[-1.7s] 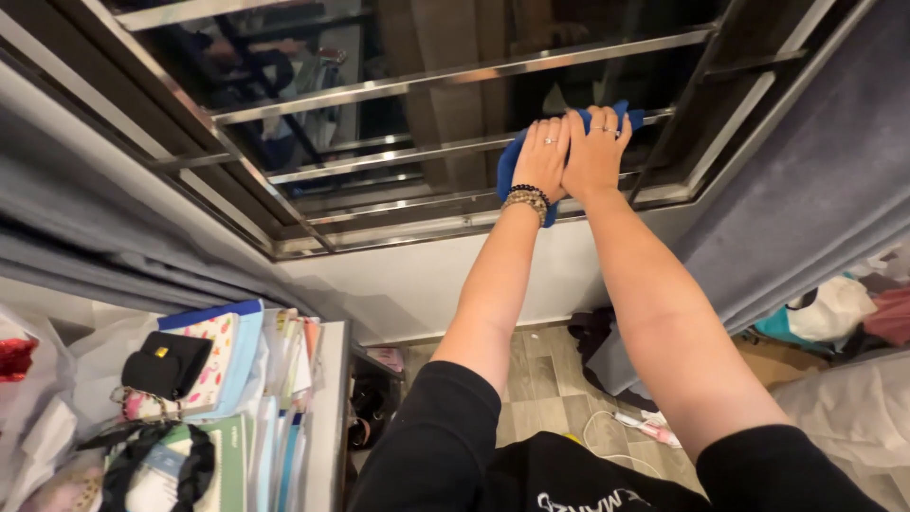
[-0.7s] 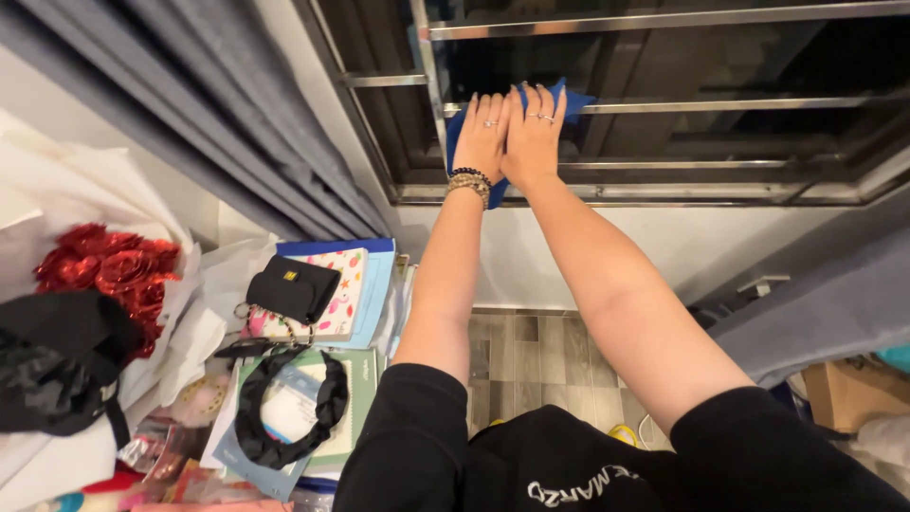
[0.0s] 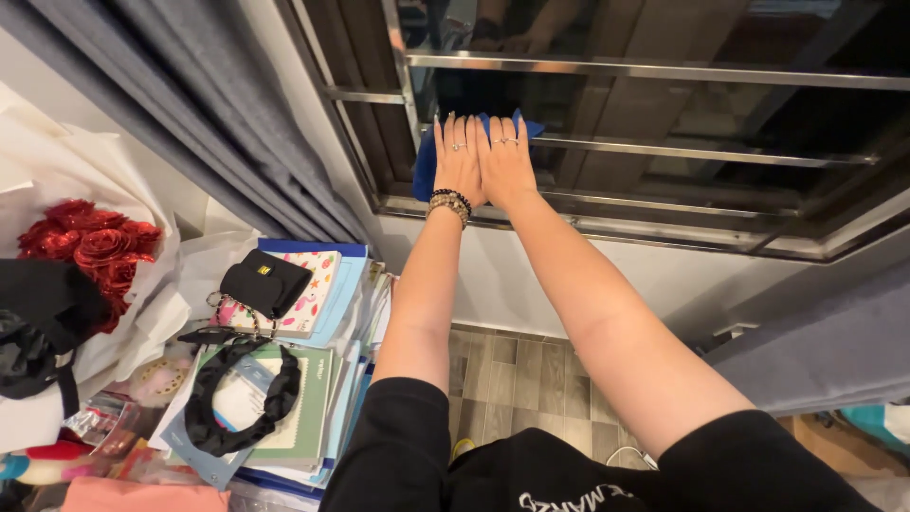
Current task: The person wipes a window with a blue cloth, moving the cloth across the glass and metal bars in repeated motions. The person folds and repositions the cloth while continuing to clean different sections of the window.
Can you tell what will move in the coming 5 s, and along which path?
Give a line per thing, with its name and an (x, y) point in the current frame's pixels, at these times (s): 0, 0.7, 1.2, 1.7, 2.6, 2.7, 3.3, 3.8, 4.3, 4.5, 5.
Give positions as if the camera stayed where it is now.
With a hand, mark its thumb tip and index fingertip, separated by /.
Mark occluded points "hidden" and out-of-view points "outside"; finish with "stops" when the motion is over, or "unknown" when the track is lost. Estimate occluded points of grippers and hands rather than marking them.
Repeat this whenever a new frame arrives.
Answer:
blue cloth: (469, 151) (599, 166) (689, 178) (717, 180) (540, 168) (517, 168) (460, 161) (557, 167) (693, 177) (719, 177) (747, 179)
left hand: (490, 165)/(475, 117) (625, 178)/(620, 127) (714, 190)/(724, 133) (704, 190)/(724, 145) (536, 170)/(542, 130) (516, 168)/(517, 128) (477, 173)/(459, 127) (581, 181)/(575, 131) (720, 190)/(729, 135) (750, 197)/(763, 139) (743, 200)/(766, 149)
right hand: (483, 154)/(474, 117) (621, 167)/(622, 129) (723, 172)/(726, 137) (715, 185)/(737, 138) (533, 169)/(544, 124) (509, 168)/(520, 124) (471, 170)/(462, 125) (580, 168)/(577, 129) (727, 173)/(736, 134) (759, 177)/(770, 136) (740, 182)/(775, 145)

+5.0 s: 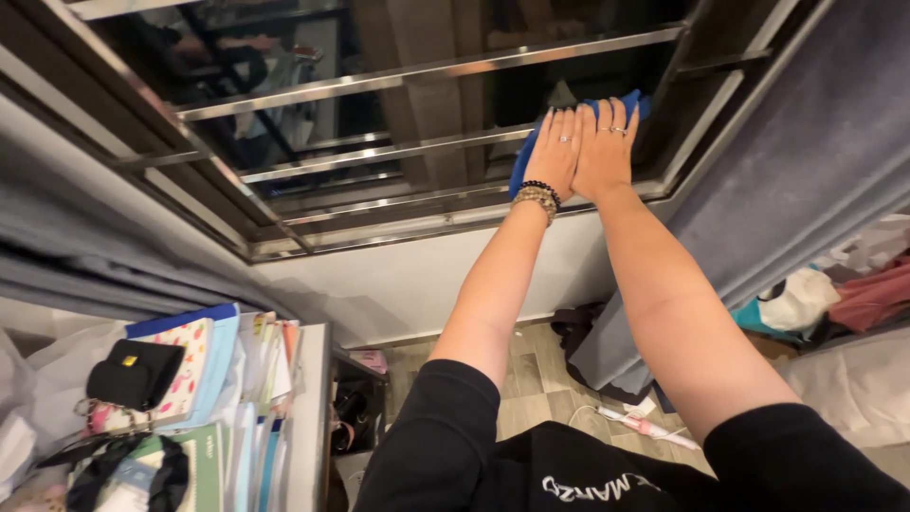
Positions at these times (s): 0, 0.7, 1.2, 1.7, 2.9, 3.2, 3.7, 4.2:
blue cloth: (574, 142) (461, 167) (335, 189) (324, 188) (535, 155) (557, 155) (545, 152) (465, 166)
left hand: (580, 161)/(581, 111) (464, 177)/(455, 133) (342, 192)/(319, 153) (336, 212)/(301, 155) (574, 156)/(559, 108) (590, 163)/(580, 110) (554, 170)/(547, 120) (474, 178)/(461, 130)
right hand: (567, 146)/(584, 107) (446, 166)/(453, 124) (322, 193)/(314, 147) (326, 191)/(301, 150) (564, 142)/(562, 107) (584, 139)/(585, 106) (541, 161)/(549, 113) (458, 174)/(459, 124)

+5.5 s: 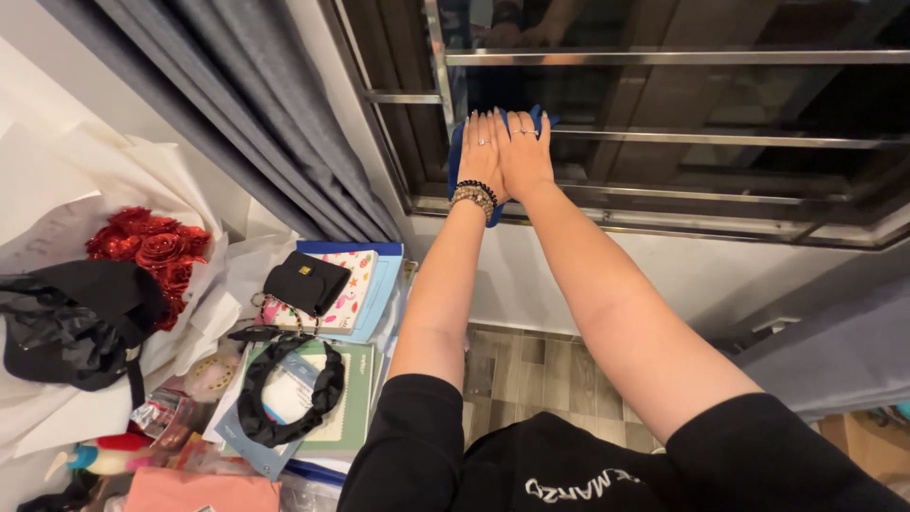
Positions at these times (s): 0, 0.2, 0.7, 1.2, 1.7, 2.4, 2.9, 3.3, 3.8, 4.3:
blue cloth: (495, 154) (512, 155) (612, 165) (713, 174) (771, 174) (781, 174) (704, 171) (635, 167) (547, 161) (505, 170)
left hand: (515, 169)/(494, 116) (537, 169)/(518, 118) (638, 186)/(637, 124) (754, 185)/(762, 125) (811, 188)/(819, 129) (763, 196)/(789, 134) (695, 187)/(711, 130) (633, 178)/(638, 128) (550, 163)/(548, 119) (500, 168)/(497, 118)
right hand: (507, 155)/(496, 111) (526, 152)/(520, 114) (641, 164)/(641, 121) (746, 173)/(759, 125) (807, 172)/(822, 127) (775, 171)/(799, 132) (698, 162)/(716, 126) (622, 160)/(640, 124) (538, 158)/(546, 116) (498, 138)/(498, 114)

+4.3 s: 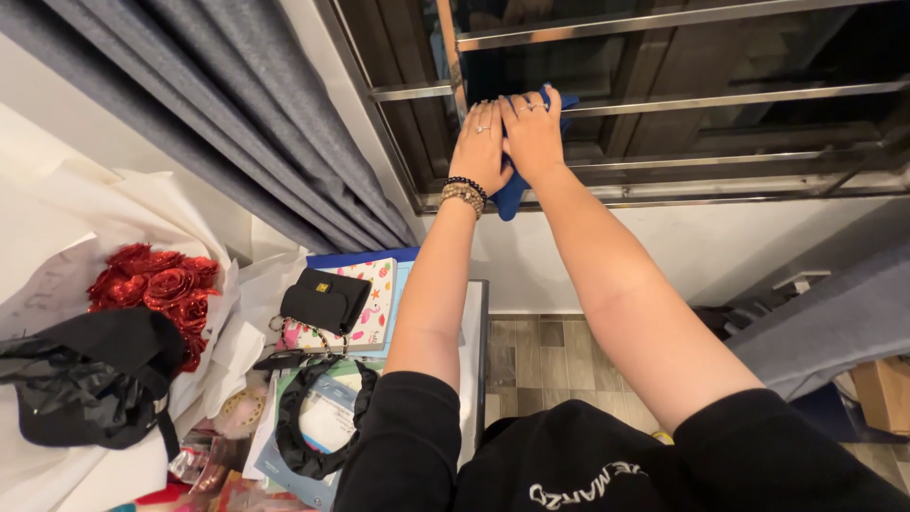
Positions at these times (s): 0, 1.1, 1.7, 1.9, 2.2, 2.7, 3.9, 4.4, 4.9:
blue cloth: (515, 156) (567, 159) (661, 154) (697, 146) (733, 146) (753, 150) (538, 168) (519, 178) (498, 166)
left hand: (509, 155)/(501, 102) (613, 161)/(593, 102) (717, 160)/(708, 95) (756, 161)/(751, 90) (803, 164)/(800, 84) (770, 173)/(796, 87) (548, 160)/(533, 105) (525, 170)/(503, 113) (552, 167)/(517, 113)
right hand: (504, 123)/(502, 98) (593, 131)/(596, 116) (701, 121)/(707, 111) (742, 118)/(748, 108) (785, 119)/(788, 102) (775, 119)/(788, 96) (540, 108)/(543, 114) (512, 111)/(513, 117) (531, 118)/(523, 120)

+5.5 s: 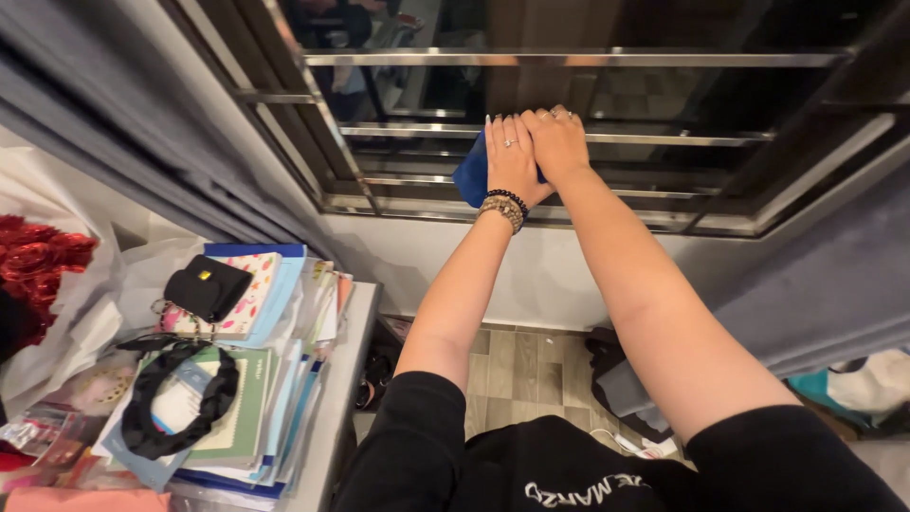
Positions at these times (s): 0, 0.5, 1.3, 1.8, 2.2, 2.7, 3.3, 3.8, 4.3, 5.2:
blue cloth: (486, 168) (558, 173) (640, 143) (582, 191) (579, 213) (459, 214) (429, 215) (426, 212) (315, 182) (398, 207)
left hand: (552, 182)/(520, 120) (634, 195)/(606, 122) (623, 225)/(623, 156) (535, 249)/(541, 194) (456, 215)/(465, 174) (404, 200)/(406, 174) (415, 178)/(415, 172) (350, 138)/(328, 123) (366, 85)/(360, 99) (366, 96)/(370, 101)
right hand: (531, 125)/(529, 131) (611, 133)/(613, 134) (623, 165)/(622, 143) (566, 192)/(572, 161) (568, 194)/(572, 172) (448, 188)/(446, 173) (417, 176)/(418, 180) (419, 182)/(421, 164) (374, 150)/(374, 136) (391, 168)/(388, 159)

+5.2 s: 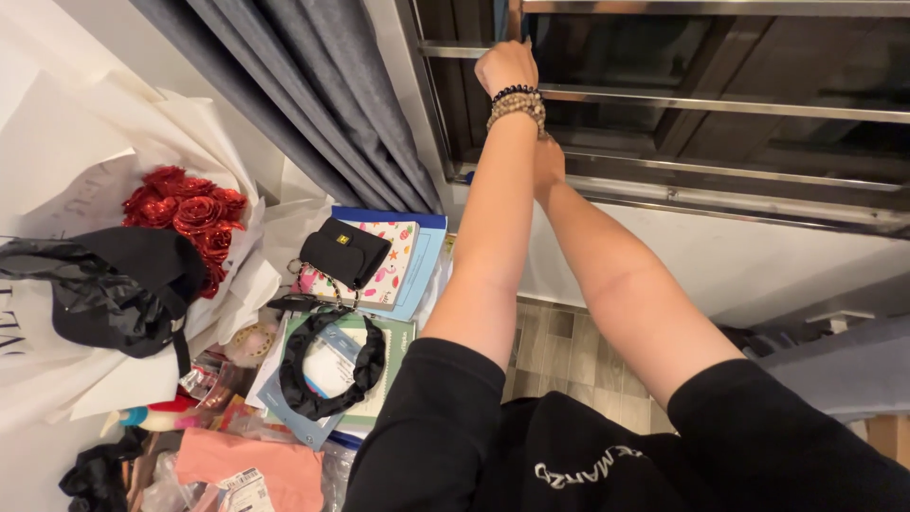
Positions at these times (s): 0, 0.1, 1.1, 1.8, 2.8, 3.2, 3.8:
blue cloth: (524, 185) (532, 188) (546, 110) (533, 157) (550, 140) (567, 149) (614, 188)
left hand: (508, 58)/(508, 64) (510, 54)/(519, 55) (521, 61)/(515, 73) (519, 61)/(516, 77) (518, 67)/(516, 84) (519, 68)/(511, 83) (519, 74)/(504, 83)
right hand: (522, 141)/(520, 131) (525, 142)/(522, 134) (527, 120)/(520, 100) (526, 130)/(518, 128) (540, 68)/(543, 65) (584, 71)/(598, 76) (620, 159)/(627, 151)

